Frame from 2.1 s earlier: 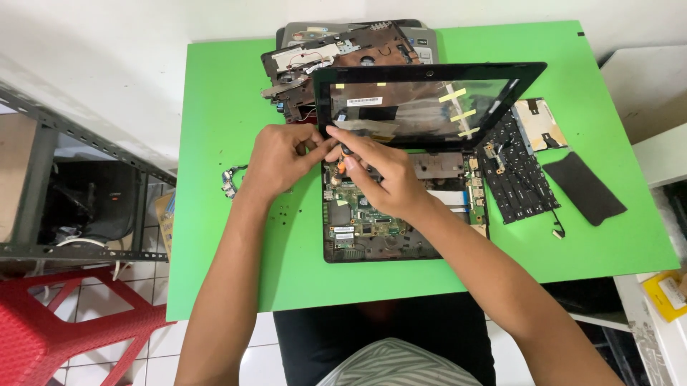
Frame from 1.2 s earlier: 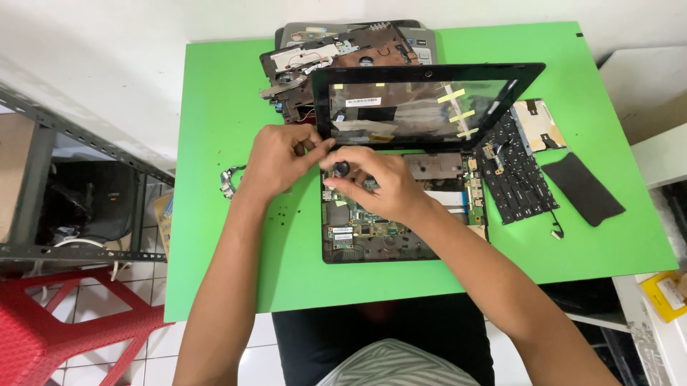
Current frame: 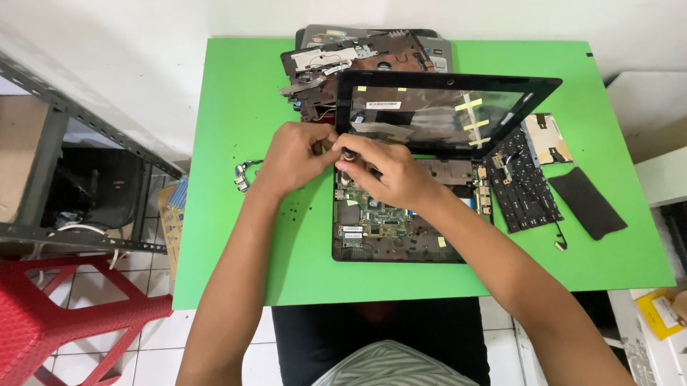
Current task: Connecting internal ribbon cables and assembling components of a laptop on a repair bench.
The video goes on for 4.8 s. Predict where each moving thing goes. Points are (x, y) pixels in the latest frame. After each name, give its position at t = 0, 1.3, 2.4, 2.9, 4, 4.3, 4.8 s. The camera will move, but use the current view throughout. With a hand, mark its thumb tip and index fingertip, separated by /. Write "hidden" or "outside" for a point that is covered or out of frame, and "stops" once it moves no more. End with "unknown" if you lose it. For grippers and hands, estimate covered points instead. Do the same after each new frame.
left hand: (341, 149)/(334, 149) (352, 184)/(352, 167) (345, 177)/(342, 167) (347, 185)/(342, 168) (345, 181)/(346, 165) (347, 179)/(350, 161) (350, 184)/(349, 159)
right hand: (345, 167)/(334, 144) (348, 160)/(336, 129) (337, 153)/(340, 130) (331, 159)/(327, 128) (343, 153)/(328, 130) (343, 156)/(330, 127) (349, 146)/(344, 131)

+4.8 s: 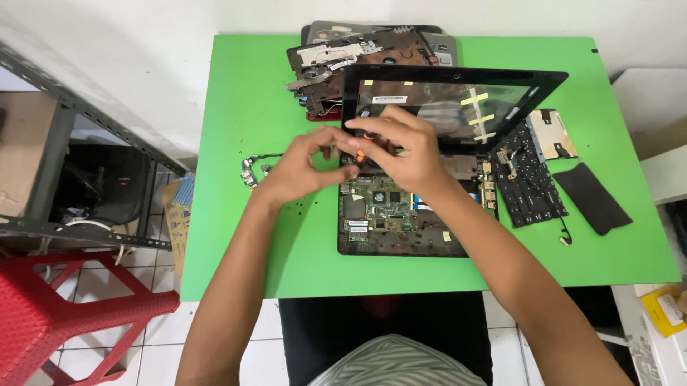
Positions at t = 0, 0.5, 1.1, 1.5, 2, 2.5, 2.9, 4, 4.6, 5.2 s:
orange and black screwdriver: (362, 152) (363, 138) (364, 147) (360, 143) (360, 138) (356, 136) (354, 134) (526, 154) (520, 156) (543, 161)
left hand: (357, 176)/(356, 151) (366, 173)/(358, 152) (359, 173)/(356, 156) (364, 170)/(354, 153) (361, 170)/(355, 152) (355, 166)/(347, 151) (354, 160)/(348, 148) (371, 200)/(359, 177) (367, 191)/(370, 187) (357, 183)/(362, 178)
right hand: (357, 138)/(352, 123) (355, 143)/(347, 109) (353, 149)/(346, 127) (353, 147)/(345, 126) (360, 132)/(342, 114) (356, 137)/(343, 115) (355, 132)/(345, 107) (552, 151)/(563, 135) (544, 159)/(554, 144) (567, 165)/(577, 151)

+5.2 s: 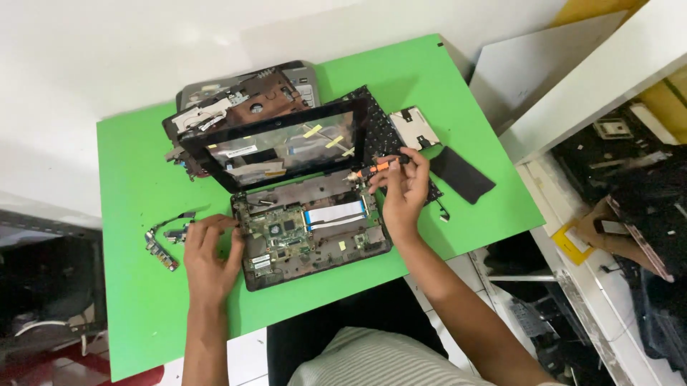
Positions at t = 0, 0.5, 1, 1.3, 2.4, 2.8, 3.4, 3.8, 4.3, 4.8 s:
orange and black screwdriver: (380, 167) (389, 171) (393, 184) (396, 178) (393, 185) stops
white ribbon cable with blue ends: (335, 213) (335, 213) (350, 207) (353, 210) (344, 208) (345, 208) (337, 211) (341, 206) (346, 208) (347, 208)
left hand: (235, 230)/(236, 224) (238, 235)/(239, 230) (350, 234)/(354, 212) (350, 231)/(353, 211) (335, 217)/(330, 207) (335, 218)/(334, 206) (333, 218)/(336, 203) (341, 214)/(341, 200) (343, 215)/(347, 202) (346, 215)/(350, 202)
right hand: (398, 166)/(402, 152) (407, 170)/(414, 155) (410, 177)/(418, 160) (412, 172)/(418, 158) (412, 173)/(417, 161) stops

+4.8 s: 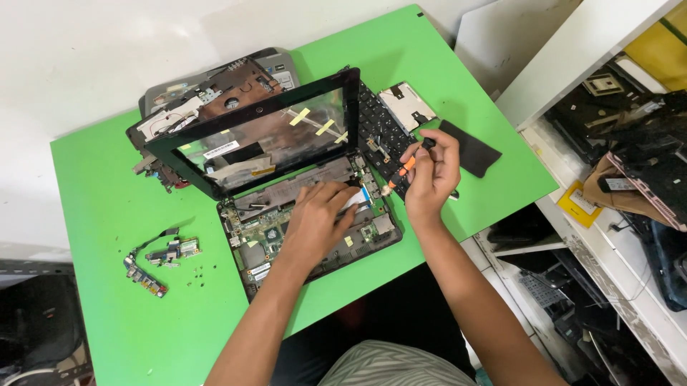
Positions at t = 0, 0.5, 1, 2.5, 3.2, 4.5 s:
orange and black screwdriver: (408, 165) (406, 166) (402, 155) (377, 165) stops
right hand: (423, 150)/(423, 135) (422, 151)/(422, 135) (426, 147)/(434, 139) (387, 185)/(386, 182) stops

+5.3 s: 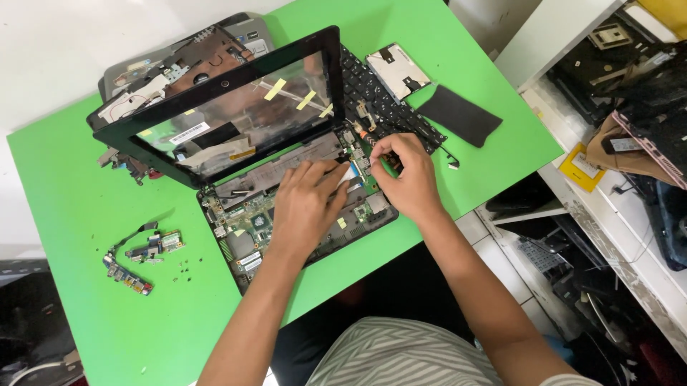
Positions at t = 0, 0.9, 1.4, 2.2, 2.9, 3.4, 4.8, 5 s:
right hand: (378, 161)/(376, 156) (357, 167)/(364, 157) (359, 165)/(362, 161) (369, 157)/(365, 160) (369, 159)/(365, 162) (370, 158)/(365, 162) (367, 170)/(361, 169) (367, 173)/(361, 172)

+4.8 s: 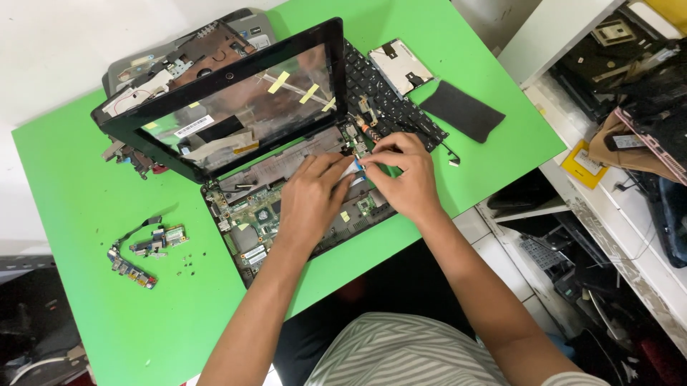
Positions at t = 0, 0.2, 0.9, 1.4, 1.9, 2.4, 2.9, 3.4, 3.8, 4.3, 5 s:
left hand: (352, 175)/(354, 163) (352, 176)/(354, 162) (347, 180)/(351, 165) (350, 181)/(351, 165) (347, 183)/(342, 172) (355, 174)/(348, 162) (355, 170)/(349, 160) (343, 171)/(342, 160) (353, 173)/(350, 156) stops
right hand: (370, 163)/(364, 163) (370, 167)/(364, 166) (387, 149)/(369, 145) (387, 149)/(371, 149) (379, 154)/(370, 151) (378, 161)/(364, 151) (384, 156)/(367, 154) (361, 161)/(364, 153) (364, 160)/(363, 156) (364, 162)/(361, 156) (382, 158)/(361, 156)

